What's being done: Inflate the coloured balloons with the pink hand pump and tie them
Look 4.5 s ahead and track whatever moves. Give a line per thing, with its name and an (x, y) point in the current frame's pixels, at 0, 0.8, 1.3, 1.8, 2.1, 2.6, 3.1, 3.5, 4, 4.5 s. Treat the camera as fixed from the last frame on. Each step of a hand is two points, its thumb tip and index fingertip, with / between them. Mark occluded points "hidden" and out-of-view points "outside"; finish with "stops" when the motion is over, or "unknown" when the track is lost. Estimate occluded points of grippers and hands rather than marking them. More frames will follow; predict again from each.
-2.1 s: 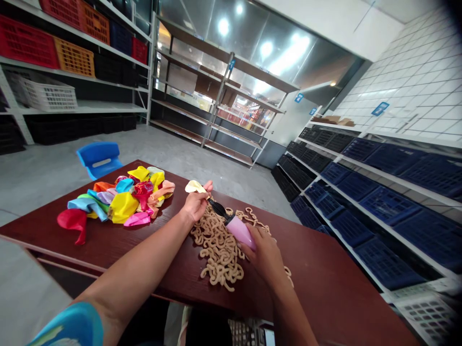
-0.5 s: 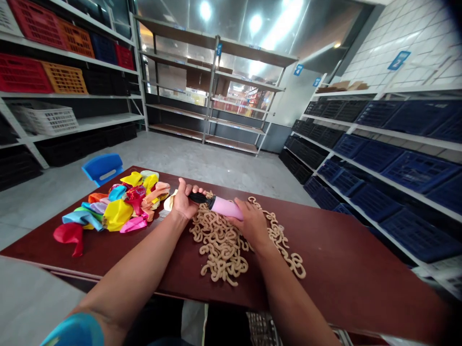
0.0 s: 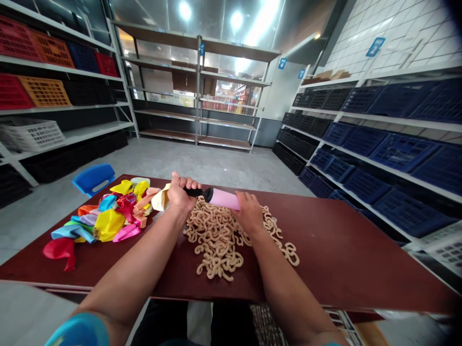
pink hand pump: (224, 199) (225, 201) (239, 198) (224, 200) (239, 198) (227, 199) (244, 198) (228, 198) (232, 197) (228, 195)
pale yellow balloon: (160, 199) (152, 192) (135, 193) (148, 194) (133, 197) (150, 198) (136, 196) (144, 198) (124, 201) (130, 184)
left hand: (173, 170)/(180, 187) (180, 175)/(184, 189) (166, 172)/(170, 185) (182, 175)/(183, 188) (167, 173)/(169, 184) (186, 176)/(188, 189) (172, 176)/(175, 187) (181, 175)/(184, 188) (165, 169)/(169, 182) (174, 170)/(179, 184)
right hand: (233, 206)/(235, 192) (235, 205)/(237, 198) (251, 200)/(251, 196) (236, 206)/(238, 197) (251, 199)/(252, 194) (238, 203)/(239, 195) (255, 200)/(255, 195) (238, 204)/(239, 192) (245, 199)/(244, 193) (239, 200)/(239, 192)

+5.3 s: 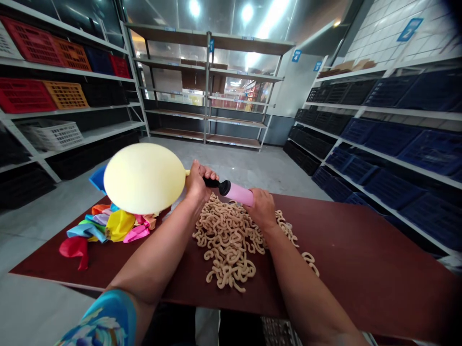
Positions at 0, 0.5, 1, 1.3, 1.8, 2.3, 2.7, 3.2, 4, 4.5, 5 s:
pale yellow balloon: (145, 179) (132, 180) (133, 173) (124, 189) (133, 178) (127, 181) (131, 177) (127, 178) (131, 187) (125, 172) (135, 181)
left hand: (195, 158)/(199, 175) (184, 160)/(189, 177) (183, 160)/(188, 176) (177, 160)/(183, 176) (187, 164)/(191, 179) (183, 162)/(187, 178) (186, 163)/(191, 179) (184, 162)/(189, 178) (184, 165)/(189, 179) (181, 163)/(186, 178) (189, 167)/(194, 180)
right hand: (247, 201)/(249, 193) (253, 202)/(255, 194) (252, 202)/(252, 193) (257, 202)/(258, 195) (248, 204)/(248, 194) (251, 204)/(252, 195) (250, 204)/(250, 195) (250, 204)/(251, 195) (254, 204)/(254, 197) (253, 204)/(253, 195) (246, 206)/(247, 196)

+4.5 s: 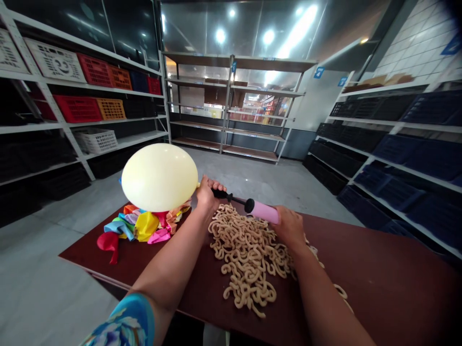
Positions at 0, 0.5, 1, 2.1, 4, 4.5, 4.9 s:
pink hand pump: (263, 211) (257, 213) (270, 213) (263, 225) (293, 249) stops
pale yellow balloon: (160, 178) (166, 187) (156, 180) (183, 187) (272, 162) (223, 156) (271, 168)
left hand: (206, 174)/(210, 187) (213, 177)/(216, 190) (203, 174)/(206, 186) (225, 183)/(227, 197) (239, 189)/(237, 192) (240, 188)/(243, 192) (254, 201)/(257, 206)
right hand: (274, 220)/(274, 211) (266, 221)/(267, 211) (281, 220)/(280, 212) (256, 227)/(251, 210) unknown

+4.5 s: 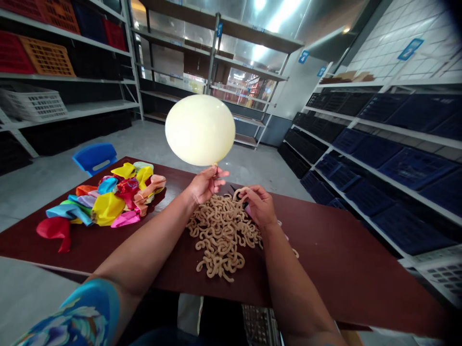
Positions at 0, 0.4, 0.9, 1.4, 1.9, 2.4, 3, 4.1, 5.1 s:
pale yellow balloon: (200, 130) (250, 147) (242, 153) (244, 164) (245, 148) (243, 152) (228, 165) (227, 159) (221, 166)
curly beige tie: (239, 191) (237, 190) (237, 183) (190, 172) (231, 183) (224, 187) (227, 183) (231, 187) (240, 189)
left hand: (218, 167)/(220, 172) (231, 180)/(233, 185) (231, 180)/(232, 188) (225, 176)/(221, 181) (235, 184)/(231, 187) (223, 181)/(222, 187) (226, 182)/(228, 191) (232, 181)/(230, 192) (242, 194)/(236, 204)
right hand: (248, 192)/(246, 191) (245, 194)/(246, 195) (251, 183)/(251, 183) (234, 159)/(215, 159) (226, 189)/(223, 185) unknown

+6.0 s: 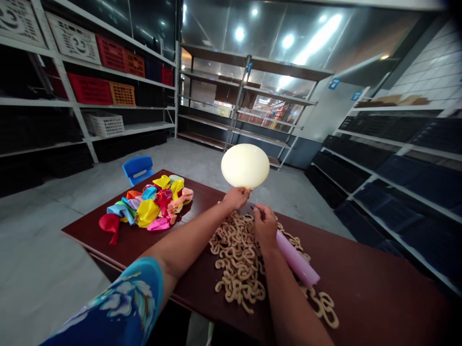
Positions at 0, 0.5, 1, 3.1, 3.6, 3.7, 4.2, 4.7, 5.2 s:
pink hand pump: (289, 253) (289, 253) (289, 253) (252, 222) (252, 222) (253, 221) (258, 220) (258, 220) (251, 222)
pale yellow balloon: (245, 166) (249, 194) hidden hidden hidden hidden hidden hidden hidden
peach balloon: (186, 195) (186, 195) (186, 197) (206, 196) (214, 197) (215, 197) (221, 198) (215, 188) (211, 193)
left hand: (252, 190)/(249, 199) (222, 192)/(215, 192) (191, 198)/(182, 197) (217, 191)/(210, 195) (208, 190)/(217, 197) (204, 189)/(214, 197) (219, 197)/(217, 194) (212, 187)/(215, 181) (210, 190)/(211, 188)
right hand: (257, 209)/(256, 206) (255, 211)/(252, 207) (266, 208)/(264, 206) (251, 229)/(250, 212) (250, 228)/(251, 211) (251, 227)/(253, 211) (255, 226)/(257, 212) (254, 225)/(255, 211) (250, 229)/(249, 213)

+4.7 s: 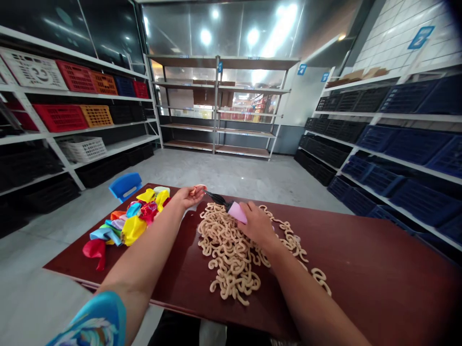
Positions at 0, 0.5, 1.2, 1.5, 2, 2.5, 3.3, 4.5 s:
pink hand pump: (240, 214) (234, 217) (235, 216) (232, 217) (237, 207) (247, 206) (246, 205) (237, 208)
peach balloon: (196, 191) (194, 197) (197, 202) (193, 203) (185, 205) (167, 196) (156, 184) (163, 185)
left hand: (196, 191)/(198, 185) (195, 195)/(195, 192) (211, 196)/(209, 196) (201, 192)/(205, 198) (194, 184)/(200, 197) (182, 177)/(185, 189) (175, 175)/(181, 189) (188, 178)/(193, 194)
right hand: (240, 220)/(240, 205) (237, 224)/(235, 209) (238, 224)/(237, 208) (236, 223)/(233, 207) (248, 214)/(250, 200) (258, 213)/(260, 206) (257, 211)/(260, 205) (250, 214)/(252, 208)

